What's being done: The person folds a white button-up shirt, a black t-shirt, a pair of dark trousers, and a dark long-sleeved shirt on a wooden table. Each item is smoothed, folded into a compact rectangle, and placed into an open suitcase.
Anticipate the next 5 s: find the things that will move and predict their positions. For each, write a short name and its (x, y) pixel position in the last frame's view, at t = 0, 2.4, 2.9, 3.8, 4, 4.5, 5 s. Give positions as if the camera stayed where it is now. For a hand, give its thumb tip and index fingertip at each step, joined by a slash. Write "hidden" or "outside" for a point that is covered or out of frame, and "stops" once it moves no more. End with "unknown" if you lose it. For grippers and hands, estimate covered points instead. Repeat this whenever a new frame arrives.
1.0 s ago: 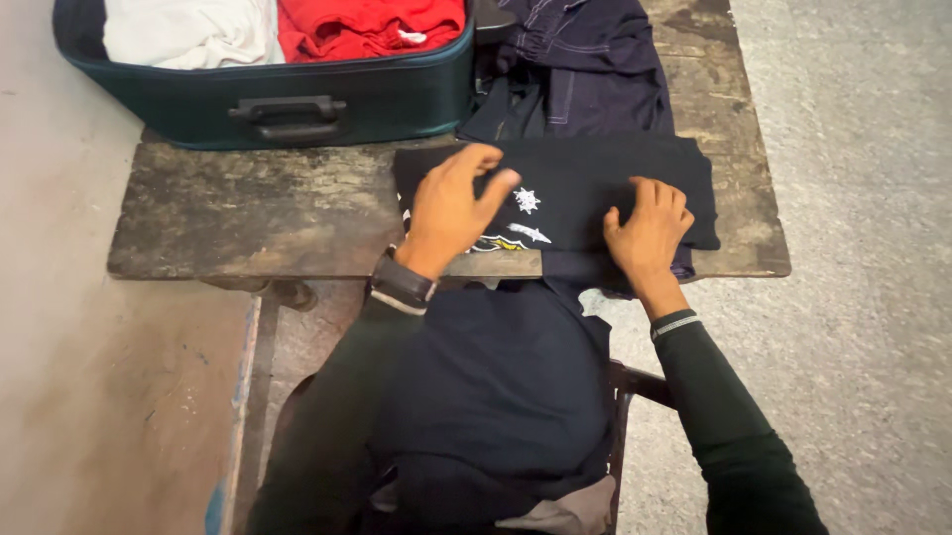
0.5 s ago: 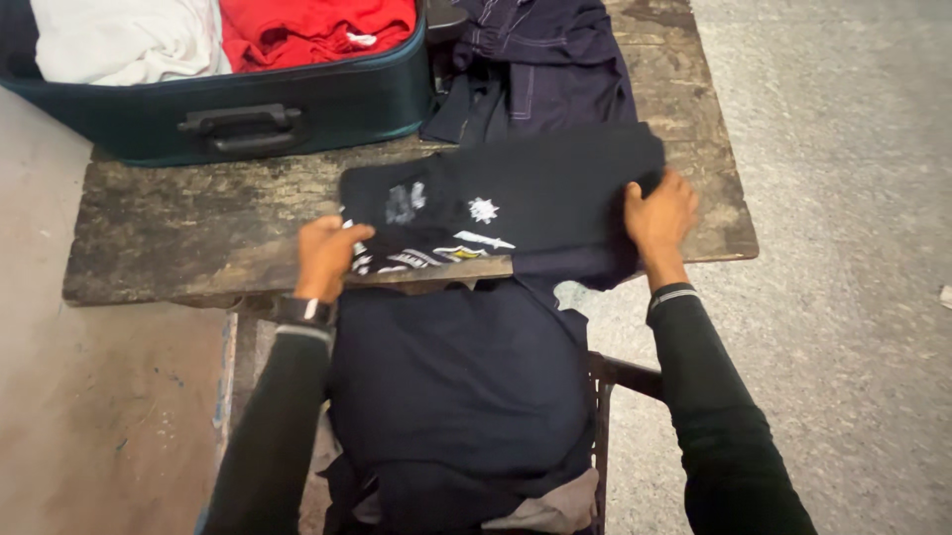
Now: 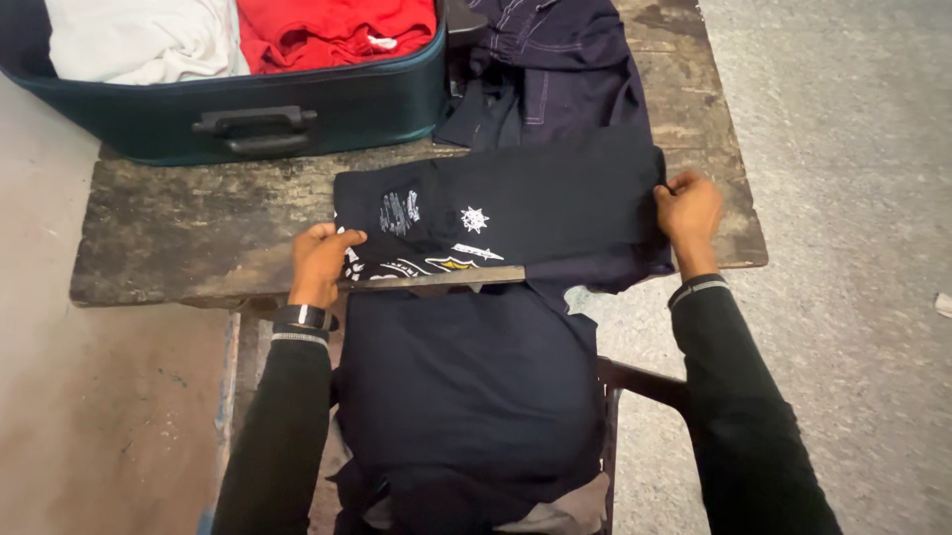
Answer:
black t-shirt with printed graphic: (500, 205) outside outside stops
dark purple trousers with white stitching: (565, 71) (565, 71) (573, 84) (524, 163) (519, 173) (526, 231) (516, 227)
right hand: (659, 191)/(674, 191) outside (496, 16)/outside (555, 193)/(558, 127) (550, 200)/(540, 172) (493, 330)/(505, 312) (531, 254)/(536, 214)

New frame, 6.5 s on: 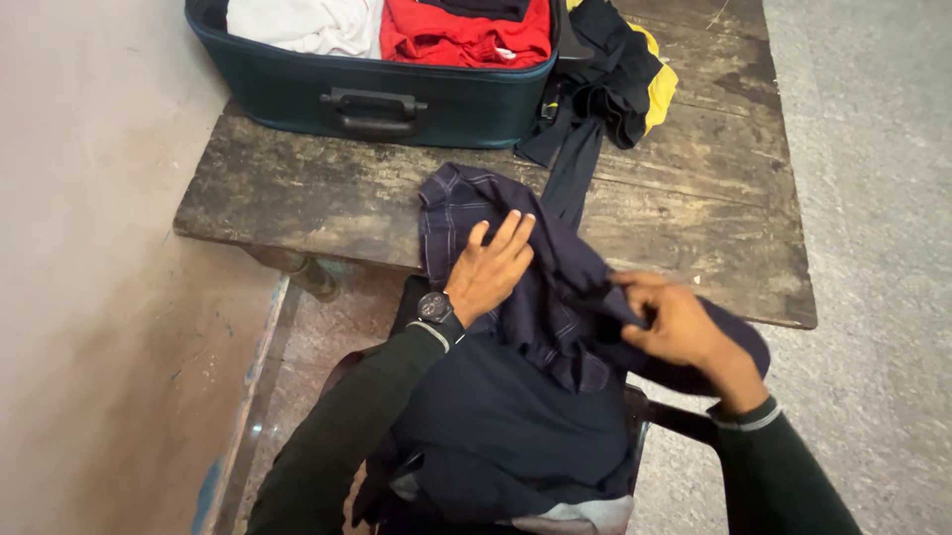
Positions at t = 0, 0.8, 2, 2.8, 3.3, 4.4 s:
dark purple trousers with white stitching: (558, 282) (555, 291) (558, 281) (561, 281) (570, 268) (565, 265)
right hand: (627, 327)/(649, 312) (584, 336)/(582, 301) (586, 285)/(594, 253) (586, 286)/(594, 255) (629, 238)/(648, 220) (617, 243)/(631, 218)

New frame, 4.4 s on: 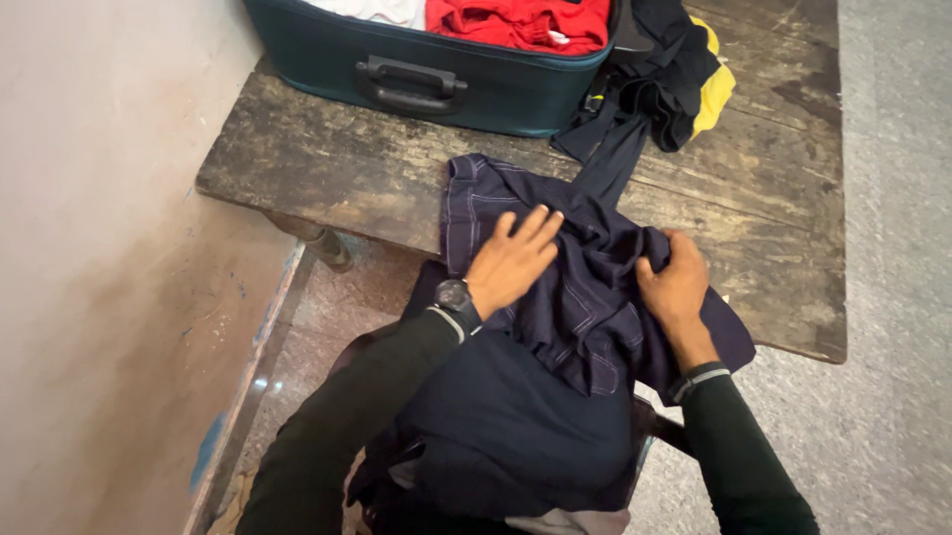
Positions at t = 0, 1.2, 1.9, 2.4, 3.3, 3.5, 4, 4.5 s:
dark purple trousers with white stitching: (588, 275) (546, 225) (525, 219) (518, 229) (530, 239) (519, 235) (621, 207) (579, 220)
left hand: (538, 259)/(544, 242) (410, 133)/(398, 91) (498, 258)/(484, 219) (480, 349)/(478, 341) (437, 287)/(436, 269) (365, 277)/(381, 261) (426, 139)/(416, 150) (412, 241)/(433, 210)
right hand: (644, 258)/(663, 234) (787, 182)/(825, 151) (737, 296)/(772, 271) (578, 367)/(588, 343) (623, 354)/(634, 328) (645, 373)/(641, 351) (811, 233)/(823, 208) (704, 229)/(714, 222)

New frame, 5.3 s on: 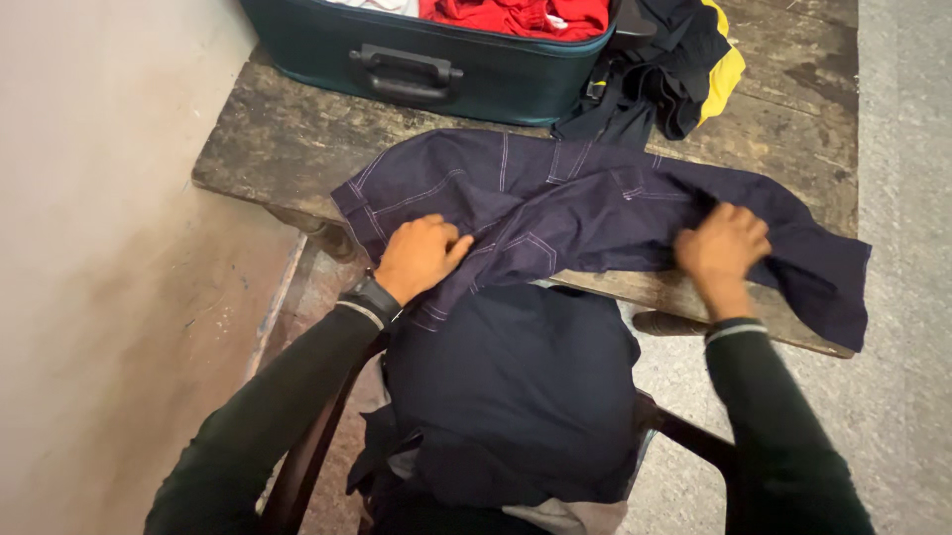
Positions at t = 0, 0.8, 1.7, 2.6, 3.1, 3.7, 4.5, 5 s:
dark purple trousers with white stitching: (580, 215) (583, 217) (573, 210) (531, 222) (539, 243) (537, 200) (585, 221) (618, 233)
left hand: (463, 245)/(450, 245) (428, 260)/(411, 253) (468, 305)/(443, 279) (318, 121)/(309, 109) (222, 103)/(223, 95) (307, 150)/(256, 163) (415, 118)/(394, 92) (466, 180)/(431, 154)
right hand: (690, 231)/(714, 212) (480, 252)/(473, 243) (592, 221)/(585, 204) (740, 289)/(769, 253) (871, 322)/(883, 316) (780, 279)/(824, 291) (449, 300)/(450, 247) (622, 297)/(622, 293)

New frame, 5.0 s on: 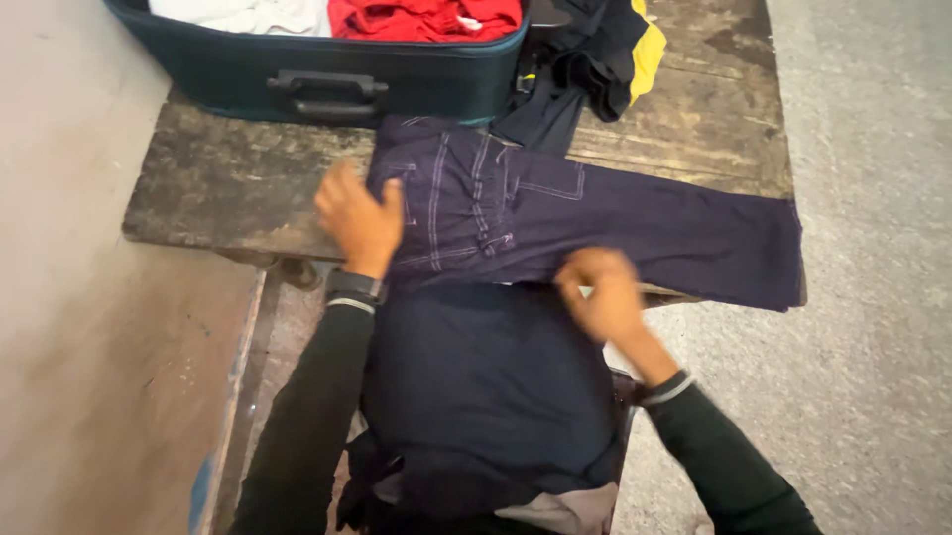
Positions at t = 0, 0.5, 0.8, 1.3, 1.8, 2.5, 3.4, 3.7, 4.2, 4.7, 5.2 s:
dark purple trousers with white stitching: (558, 215) (502, 204) (504, 204) (472, 195) (509, 201) (482, 211) outside outside outside stops
dark navy track pants with white stripes: (573, 67) (573, 67) (573, 67) (573, 67) (573, 67) (573, 67) (573, 67) (573, 67) (574, 45) (547, 179) (530, 241)
left hand: (398, 186)/(357, 165) (330, 177)/(308, 175) (334, 177)/(314, 175) (327, 175)/(313, 174) (367, 190)/(365, 182) (445, 223)/(436, 198) outside outside outside (501, 250)/(506, 231) (527, 350)/(531, 298)
right hand: (571, 278)/(571, 274) (713, 244)/(752, 255) (718, 237)/(754, 229) (618, 218)/(643, 197) (658, 215)/(660, 208) (505, 222)/(526, 194) outside outside (606, 56)/(610, 28) (522, 260)/(530, 265) (615, 223)/(594, 212)

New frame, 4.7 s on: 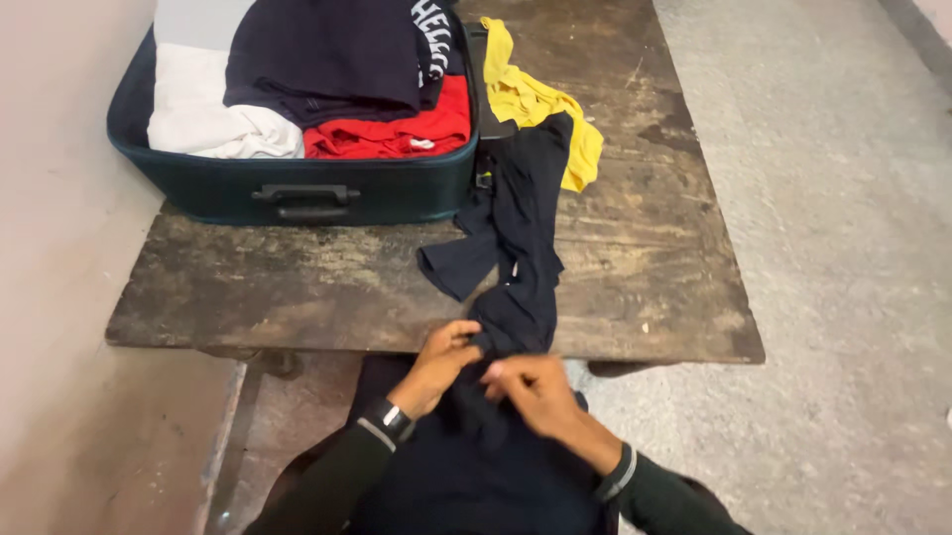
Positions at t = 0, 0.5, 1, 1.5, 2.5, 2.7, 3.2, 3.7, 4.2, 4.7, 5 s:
dark navy track pants with white stripes: (518, 275) (507, 333) (521, 360) (511, 319) (515, 347) (478, 362) (489, 351) (477, 352) (476, 362) (465, 366) (472, 360)
left hand: (479, 345)/(483, 326) (508, 442)/(509, 390) (501, 491)/(523, 451) (347, 296)/(322, 286) (268, 316)/(285, 291) (251, 253)/(236, 261) (396, 309)/(369, 305) (283, 273)/(280, 279) (294, 272)/(292, 276) (299, 274)/(287, 274) (320, 315)/(316, 319)
right hand: (496, 356)/(504, 359) (579, 314)/(560, 305) (532, 333)/(542, 319) (675, 296)/(684, 293) (771, 318)/(772, 311) (779, 266)/(796, 253) (652, 310)/(687, 281) (717, 295)/(722, 290) (824, 206)/(819, 198) (529, 329)/(528, 318) (372, 379)/(383, 362)

